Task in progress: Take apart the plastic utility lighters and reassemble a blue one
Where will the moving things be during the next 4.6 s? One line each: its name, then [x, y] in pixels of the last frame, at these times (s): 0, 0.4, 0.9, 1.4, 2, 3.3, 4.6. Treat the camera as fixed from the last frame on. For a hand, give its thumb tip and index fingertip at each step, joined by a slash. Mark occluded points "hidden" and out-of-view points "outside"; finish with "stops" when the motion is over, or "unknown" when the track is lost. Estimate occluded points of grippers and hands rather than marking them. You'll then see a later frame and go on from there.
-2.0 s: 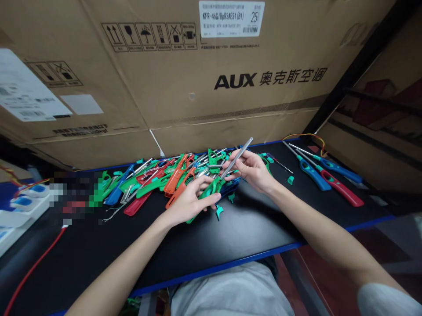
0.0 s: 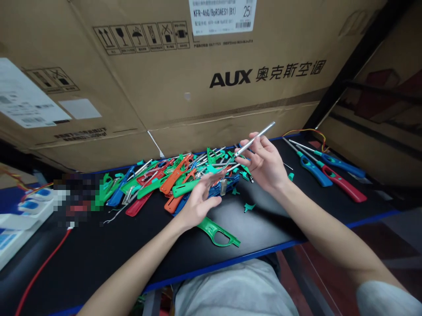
silver metal nozzle tube: [255, 139] [258, 139] [256, 141] [258, 140] [253, 144] [246, 148] [235, 157]
left hand: [224, 197]/[224, 171] [224, 183]/[224, 190] [218, 180]/[217, 187] [223, 189]/[215, 168] [213, 174]/[210, 182] [205, 169]/[209, 174] [221, 186]/[220, 191]
right hand: [252, 139]/[249, 138] [255, 138]/[252, 138] [253, 142]/[250, 140] [254, 142]/[252, 140] [249, 149]/[247, 145] [243, 153]/[239, 149] [233, 160]/[231, 157]

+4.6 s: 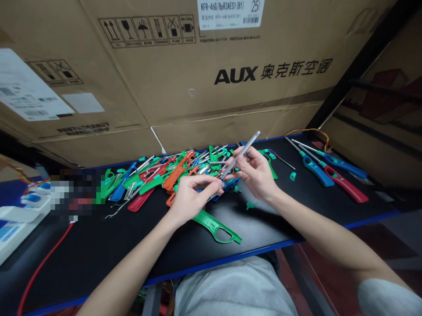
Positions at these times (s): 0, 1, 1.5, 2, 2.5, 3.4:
left hand: [225, 183]/[224, 188] [219, 182]/[222, 182] [216, 186]/[220, 186] [218, 186]/[223, 187] [219, 185]/[224, 187] [220, 180]/[223, 178]

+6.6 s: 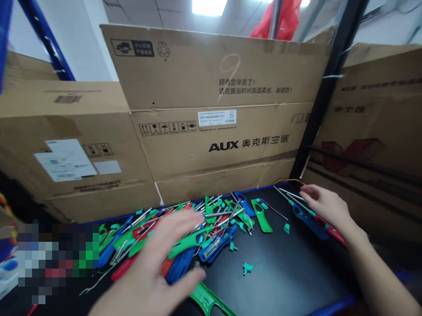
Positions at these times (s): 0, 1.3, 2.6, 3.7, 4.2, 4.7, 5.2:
blue and green utility lighter: [309, 220] [237, 206] [193, 238] [190, 235] [189, 244] [191, 242] [195, 243]
small dark-handled screwdriver: [272, 208] [272, 208] [272, 208] [267, 194] [241, 219] [217, 268] [208, 285]
red utility lighter: [332, 231] hidden hidden hidden [275, 210] stops
right hand: [301, 192]/[302, 191] [245, 222]/[247, 228] [276, 198]/[276, 194] [269, 192]/[268, 191] [243, 225]/[247, 213] [219, 280]/[224, 266] [207, 304]/[206, 289]

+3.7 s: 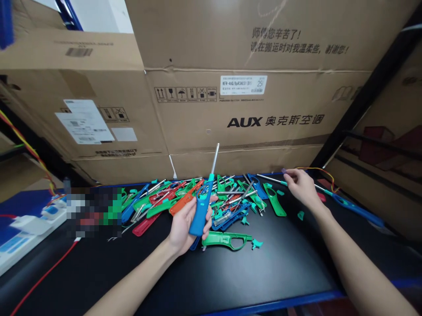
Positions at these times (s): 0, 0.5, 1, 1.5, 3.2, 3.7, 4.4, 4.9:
blue and green utility lighter: [202, 206] [201, 213] [203, 212] [207, 214] [209, 220] [209, 219] [205, 217] [205, 216]
small dark-handled screwdriver: [284, 177] [263, 196] [232, 238] [224, 252] [221, 263] [222, 269] stops
left hand: [199, 197]/[213, 201] [209, 200]/[206, 209] [203, 201]/[207, 217] [207, 207]/[211, 221] [206, 210]/[215, 226] [203, 209]/[212, 224] stops
right hand: [284, 176]/[284, 175] [260, 203]/[267, 191] [232, 249]/[241, 237] [221, 267]/[224, 255] [245, 315]/[223, 301] [234, 305]/[217, 297] [239, 311]/[225, 300] [235, 314]/[217, 310]

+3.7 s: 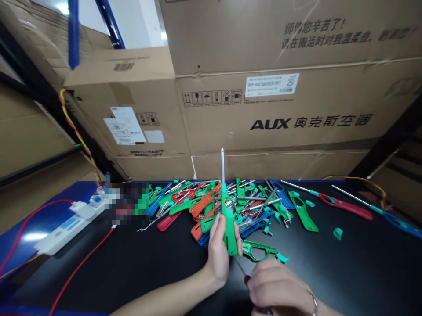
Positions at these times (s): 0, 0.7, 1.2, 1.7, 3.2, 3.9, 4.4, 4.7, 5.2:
blue and green utility lighter: [229, 223] [225, 221] [225, 220] [225, 220] [225, 222] [262, 211] [262, 213] [259, 218] [261, 221]
left hand: [224, 213]/[232, 229] [221, 210]/[233, 231] [222, 210]/[232, 229] [221, 210]/[232, 227] [224, 213]/[230, 221] [237, 226]/[239, 220] [234, 224]/[240, 224] [227, 228]/[234, 231] [230, 228]/[236, 232]
right hand: outside/[244, 311] outside outside outside [274, 268]/[253, 251] [278, 197]/[267, 197] [274, 205]/[268, 202] [270, 215]/[263, 210] [272, 217]/[263, 213]

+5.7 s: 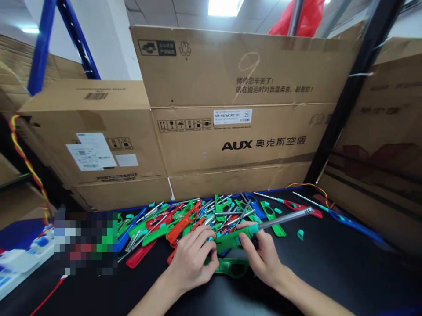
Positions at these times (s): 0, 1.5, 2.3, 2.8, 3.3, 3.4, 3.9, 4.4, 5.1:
blue and green utility lighter: [236, 239] [239, 237] [232, 244] [236, 237] [241, 227] [241, 224] [230, 231] [231, 236] [237, 253]
left hand: [210, 249]/[215, 252] [210, 239]/[213, 240] [205, 236]/[206, 240] [204, 233]/[203, 239] [201, 231]/[202, 235] [200, 230]/[201, 234] [211, 239]/[212, 232] [219, 248]/[225, 242] [235, 252]/[224, 280]
right hand: [241, 236]/[236, 231] [244, 240]/[243, 233] [238, 249]/[236, 240] [239, 245]/[238, 233] [244, 234]/[245, 224] [244, 229]/[245, 221] [236, 223]/[240, 231] [241, 220]/[239, 228] [272, 197]/[287, 214]

